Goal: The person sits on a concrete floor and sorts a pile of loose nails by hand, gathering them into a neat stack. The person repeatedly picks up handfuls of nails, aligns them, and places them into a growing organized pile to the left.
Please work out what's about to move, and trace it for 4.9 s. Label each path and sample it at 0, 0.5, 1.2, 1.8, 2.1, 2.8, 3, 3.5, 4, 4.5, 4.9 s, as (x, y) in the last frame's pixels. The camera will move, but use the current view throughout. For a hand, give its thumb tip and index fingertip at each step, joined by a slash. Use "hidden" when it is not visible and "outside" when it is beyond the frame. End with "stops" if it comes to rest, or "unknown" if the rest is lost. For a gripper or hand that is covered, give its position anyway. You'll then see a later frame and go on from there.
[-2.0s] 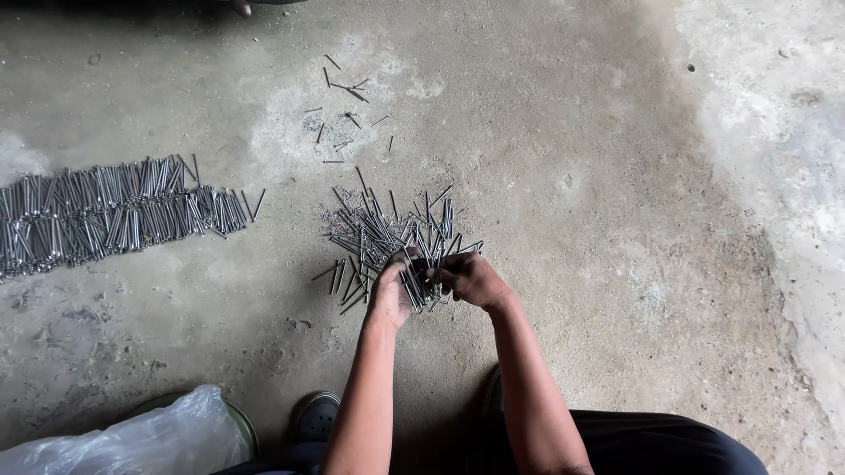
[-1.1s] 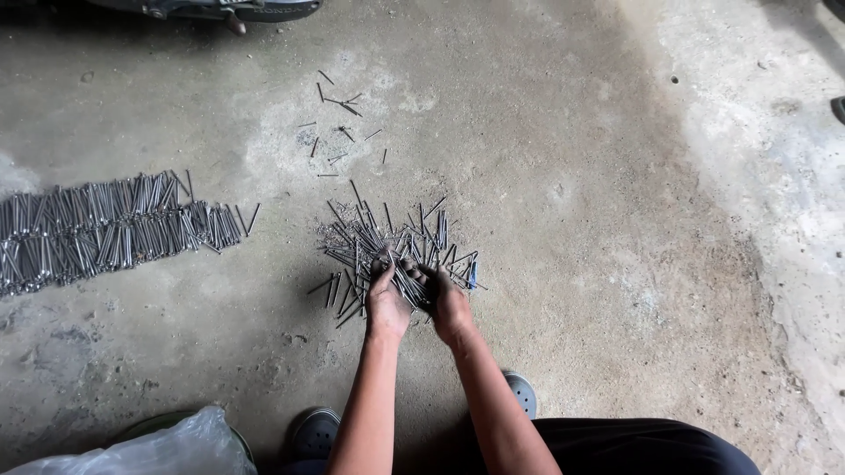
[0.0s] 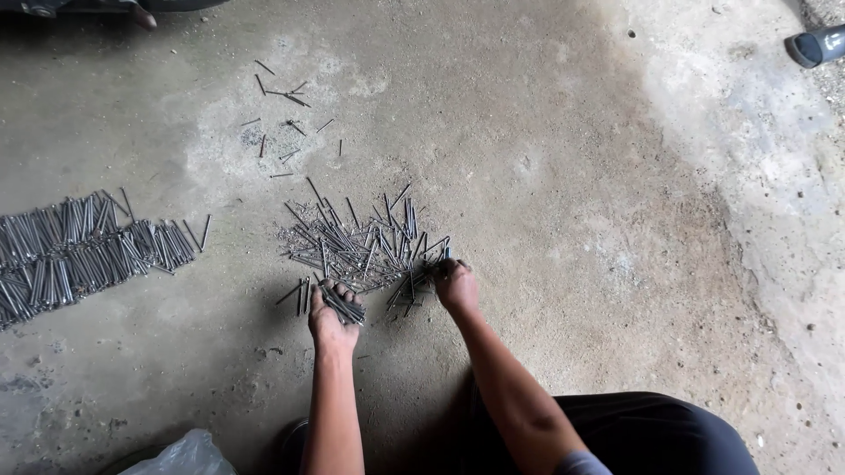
bundle of steel nails: (343, 306) (347, 313) (348, 316) (353, 316) (358, 308) (380, 301) (371, 306) (377, 300) (360, 308) (303, 333) (292, 297)
left hand: (313, 284)/(331, 282) (326, 287)/(335, 288) (320, 289)/(340, 293) (324, 292)/(341, 289) (335, 286)/(351, 287) (369, 269)/(372, 274) (357, 274)/(358, 270) (350, 272)/(371, 277) (347, 278)/(352, 281) (276, 298)/(286, 314) (307, 290)/(288, 292)
right hand: (433, 271)/(436, 270) (438, 246)/(439, 249) (418, 280)/(421, 281) (428, 280)/(431, 281) (421, 260)/(427, 263) (401, 285)/(408, 294) (415, 274)/(421, 278) (387, 275)/(394, 269) (360, 285)/(353, 289) (344, 297)/(350, 291) (324, 273)/(338, 275)

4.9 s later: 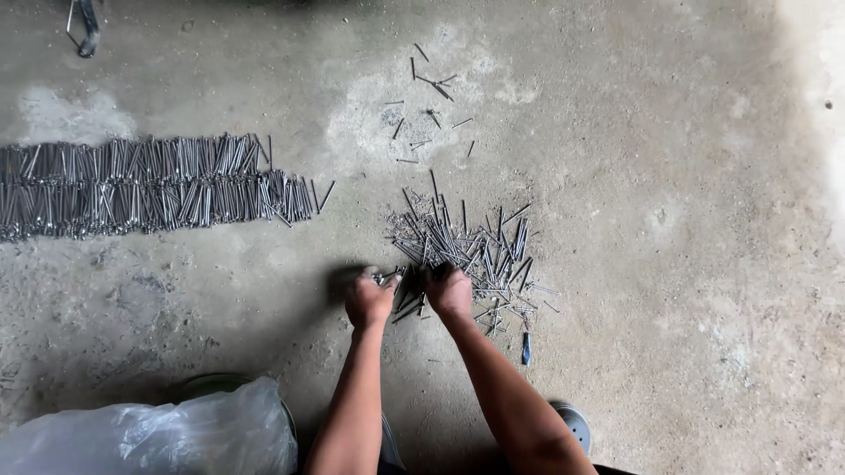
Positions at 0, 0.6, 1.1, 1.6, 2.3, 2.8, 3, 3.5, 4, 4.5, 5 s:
bundle of steel nails: (382, 280) (403, 293) (409, 304) (401, 293) (423, 305) (426, 318) (437, 325) (438, 317) stops
left hand: (398, 278)/(379, 273) (423, 297)/(394, 281) (419, 316)/(413, 313) (412, 298)/(407, 296) (440, 288)/(432, 283) (435, 291)/(431, 297) (450, 293)/(446, 297) (428, 279)/(430, 294) (398, 274)/(427, 294) (412, 273)/(429, 283) (420, 280)/(430, 284)
right hand: (420, 268)/(431, 273) (463, 259)/(467, 239) (471, 271)/(470, 268) (470, 260)/(474, 249) (446, 284)/(446, 281) (430, 319)/(436, 278) (457, 287)/(449, 282) (482, 280)/(484, 271) (511, 240)/(522, 243) (518, 241)/(525, 245) (520, 238)/(521, 248)

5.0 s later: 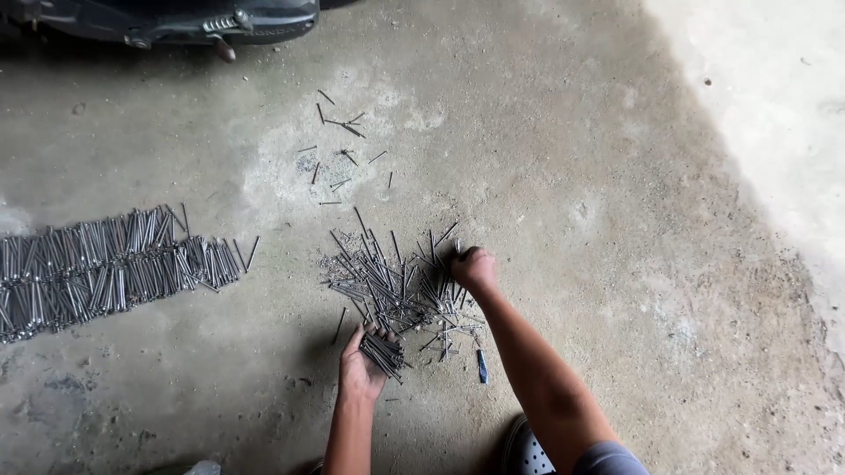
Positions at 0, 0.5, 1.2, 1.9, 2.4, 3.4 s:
bundle of steel nails: (382, 354) (402, 339) (407, 348) (390, 352) (353, 366) (342, 325)
left hand: (360, 324)/(371, 326) (380, 310)/(387, 315) (421, 331)/(410, 335) (384, 317)/(380, 325) (343, 344)/(334, 340) (348, 330)/(344, 329)
right hand: (458, 259)/(461, 268) (428, 322)/(426, 328) (419, 321)/(411, 313) (393, 330)/(393, 322) (393, 330)/(395, 321) (383, 291)/(391, 284)

